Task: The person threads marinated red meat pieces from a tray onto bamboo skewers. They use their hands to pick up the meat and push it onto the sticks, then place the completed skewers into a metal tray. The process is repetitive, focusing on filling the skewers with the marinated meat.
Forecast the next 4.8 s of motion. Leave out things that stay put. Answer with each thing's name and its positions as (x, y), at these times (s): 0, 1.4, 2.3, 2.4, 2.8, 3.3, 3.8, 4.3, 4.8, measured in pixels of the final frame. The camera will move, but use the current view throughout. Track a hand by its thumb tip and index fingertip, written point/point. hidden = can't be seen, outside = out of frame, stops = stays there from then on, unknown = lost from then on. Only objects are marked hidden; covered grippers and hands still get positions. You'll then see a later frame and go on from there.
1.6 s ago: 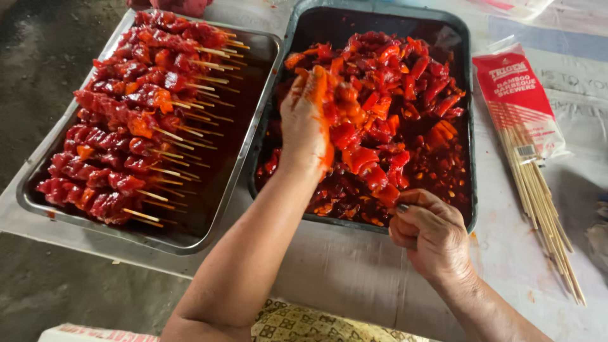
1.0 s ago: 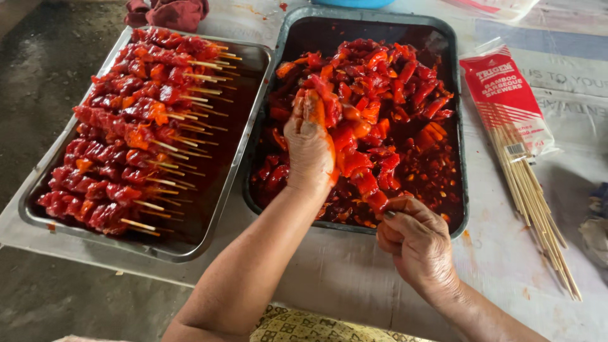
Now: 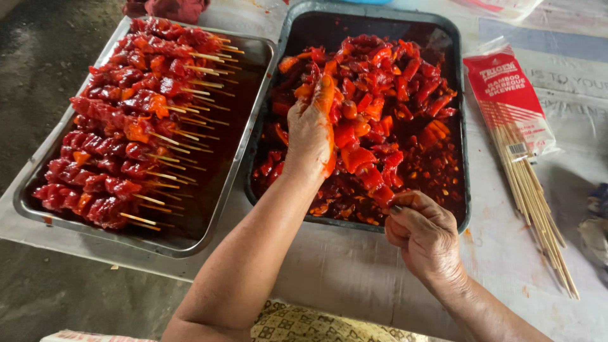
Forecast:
bamboo skewer loaded with red meat: (358, 161) (361, 158) (362, 161) (360, 160) (359, 160) (358, 159) (371, 151) (369, 155) (383, 144)
marinated red meat piece: (323, 95) (325, 116) (330, 107) (330, 107) (330, 106) (330, 105) (346, 104) (348, 108) (351, 99)
left hand: (324, 79)/(335, 90) (300, 70)/(334, 77) (320, 88)/(331, 94) (318, 88)/(330, 94) (320, 86)/(330, 98) (320, 84)/(331, 90) (353, 100)/(369, 105) (343, 95)/(353, 95) (311, 74)/(335, 72)
right hand: (399, 211)/(394, 206) (406, 205)/(403, 200) (403, 205)/(400, 200) (399, 204)/(397, 201) (400, 205)/(396, 201) (397, 208)/(392, 204) (408, 200)/(406, 195) (403, 202)/(403, 199) (427, 196)/(427, 192)

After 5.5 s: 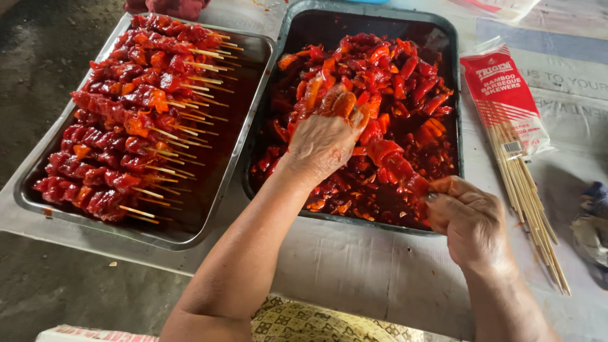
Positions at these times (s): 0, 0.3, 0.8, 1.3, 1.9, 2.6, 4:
bamboo skewer loaded with red meat: (388, 160) (394, 164) (407, 149) (421, 134) (386, 156) (379, 156) (377, 156)
marinated red meat piece: hidden hidden hidden hidden (297, 89) (314, 83) (326, 89)
left hand: (347, 127)/(364, 106) (359, 135)/(359, 126) (373, 99)/(366, 101) (320, 35)/(317, 59) (302, 76)/(307, 57) (328, 90)/(323, 56) (337, 95)/(336, 72)
right hand: (437, 196)/(429, 192) (440, 197)/(435, 203) (445, 188)/(439, 194) (470, 184)/(469, 179) (444, 196)/(436, 190) (431, 195)/(426, 193) (427, 195)/(422, 194)

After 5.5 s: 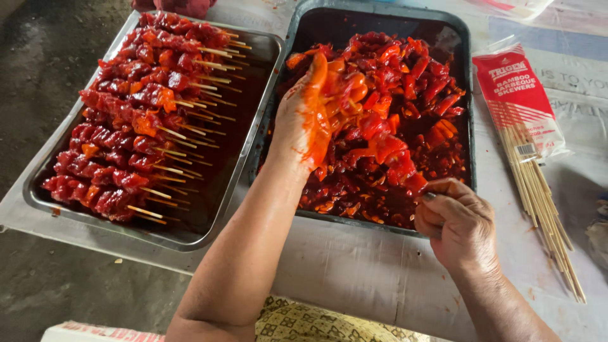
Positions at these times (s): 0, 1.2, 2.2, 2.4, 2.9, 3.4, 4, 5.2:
bamboo skewer loaded with red meat: (389, 150) (377, 152) (371, 156) (370, 157) (371, 155) (375, 153) (368, 153) (364, 149)
left hand: (318, 63)/(341, 66) (324, 67)/(334, 73) (326, 72)/(339, 72) (329, 74)/(343, 82) (332, 79)/(345, 83) (332, 65)/(346, 71) (328, 79)/(338, 81) (324, 74)/(336, 79)
right hand: (435, 199)/(429, 194) (423, 203)/(415, 198) (415, 206)/(406, 202) (414, 207)/(409, 204) (410, 204)/(404, 200) (413, 201)/(407, 196) (408, 200)/(405, 195) (406, 197)/(402, 192)

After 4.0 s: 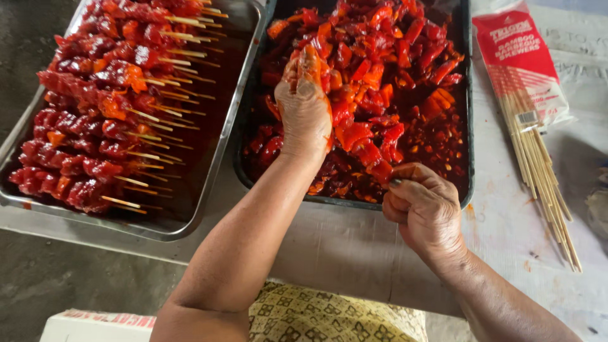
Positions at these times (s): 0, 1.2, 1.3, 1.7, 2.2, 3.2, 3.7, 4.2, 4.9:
bamboo skewer loaded with red meat: (355, 137) (351, 133) (351, 132) (371, 114) (384, 109) (415, 97) (402, 99) (438, 135) (423, 137)
marinated red meat piece: (318, 70) (316, 70) (326, 77) (334, 69) (347, 60) hidden hidden hidden hidden
left hand: (309, 57)/(320, 59) (304, 52)/(318, 57) (310, 56)/(325, 69) (293, 29)/(335, 43) (365, 76)/(367, 63) (328, 107)/(331, 99) (336, 98)/(337, 96) (338, 99)/(335, 98) (332, 91)/(333, 100)
right hand: (399, 184)/(395, 179) (397, 182)/(392, 177) (395, 182)/(390, 176) (417, 171)/(414, 167) (430, 161)/(424, 155) (500, 124)/(505, 130) (464, 118)/(460, 117) (493, 175)/(498, 174) (457, 171)/(466, 172)

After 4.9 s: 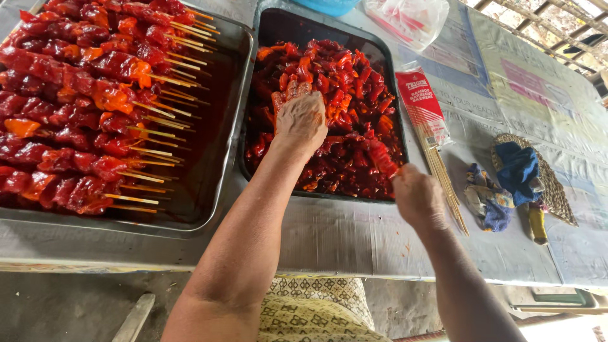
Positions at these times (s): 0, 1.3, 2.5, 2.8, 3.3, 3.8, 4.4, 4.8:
bamboo skewer loaded with red meat: (376, 152) (359, 128) (365, 126) (377, 121) (383, 127) (360, 96) (76, 112) (84, 97)
left hand: (314, 109)/(312, 116) (304, 97)/(301, 102) (334, 112)/(330, 115) (308, 93)/(301, 78) (296, 97)/(289, 88) (290, 96)/(288, 100) (303, 124)/(299, 120) (311, 126)/(305, 120)
right hand: (400, 175)/(402, 176) (399, 138)/(400, 141) (393, 148)/(391, 149) (395, 145)/(397, 144) (398, 149)/(398, 145) (391, 117)/(398, 123) (201, 125)/(199, 125) (177, 118)/(179, 118)

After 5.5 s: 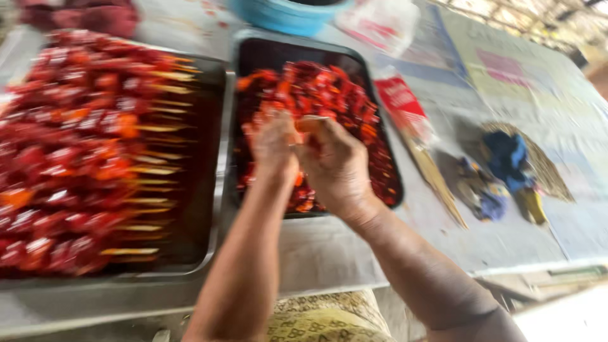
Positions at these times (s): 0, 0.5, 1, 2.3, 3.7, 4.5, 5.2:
bare bamboo skewer: hidden hidden hidden (436, 182) (361, 196) (405, 105) (393, 117)
small orange-red marinated meat piece: hidden hidden (265, 115) (234, 112) (335, 159) hidden hidden
left hand: (298, 129)/(289, 121) (287, 126)/(272, 123) (270, 119)/(260, 114) (239, 116)/(236, 118) (350, 152)/(349, 146) (273, 137)/(275, 143) (280, 112)/(279, 107)
right hand: (302, 144)/(302, 125) (469, 186)/(473, 183) (466, 180)/(480, 178) (453, 196)/(451, 194) (411, 231)/(402, 229) (409, 149)/(405, 145) (403, 159)/(398, 156)

